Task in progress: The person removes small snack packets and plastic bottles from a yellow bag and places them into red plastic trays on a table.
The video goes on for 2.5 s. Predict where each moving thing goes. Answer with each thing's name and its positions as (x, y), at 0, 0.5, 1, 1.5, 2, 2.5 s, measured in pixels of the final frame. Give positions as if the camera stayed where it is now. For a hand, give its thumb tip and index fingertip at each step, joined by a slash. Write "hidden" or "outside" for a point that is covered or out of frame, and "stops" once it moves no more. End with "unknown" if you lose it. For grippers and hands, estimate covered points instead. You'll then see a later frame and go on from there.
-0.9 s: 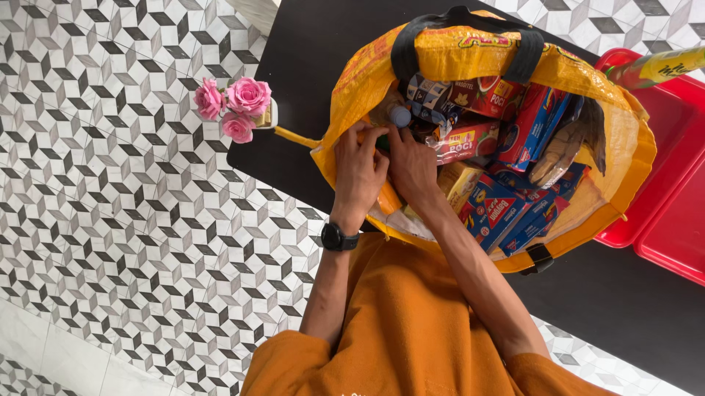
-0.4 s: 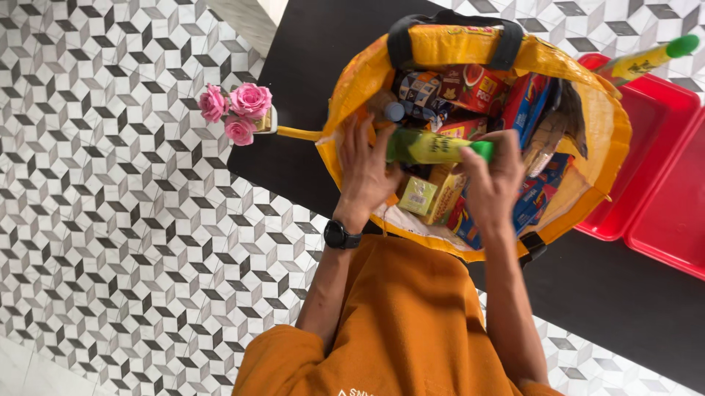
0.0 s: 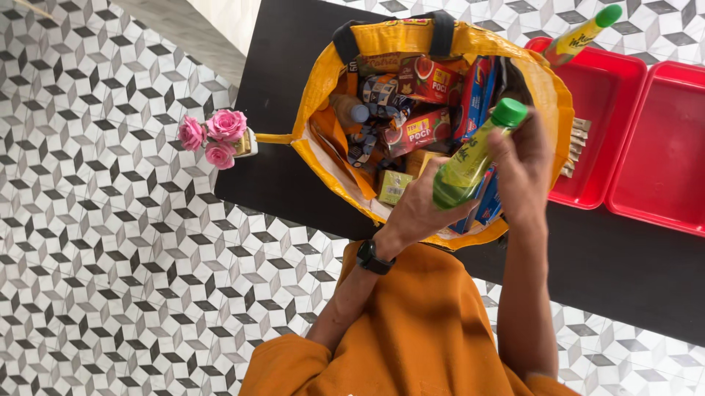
green plastic bottle with yellow-green label: (473, 160) (489, 199) (541, 247) (574, 244) (597, 256) (597, 235)
left hand: (476, 204)/(455, 162) (490, 249)/(471, 194) (528, 275)/(539, 252) (578, 281)/(569, 242) (602, 294)/(580, 257) (589, 268)/(563, 223)
right hand: (495, 130)/(500, 121) (486, 213)/(472, 184) (571, 206)/(556, 198) (566, 257)/(572, 213) (634, 209)/(626, 197) (598, 258)/(592, 218)

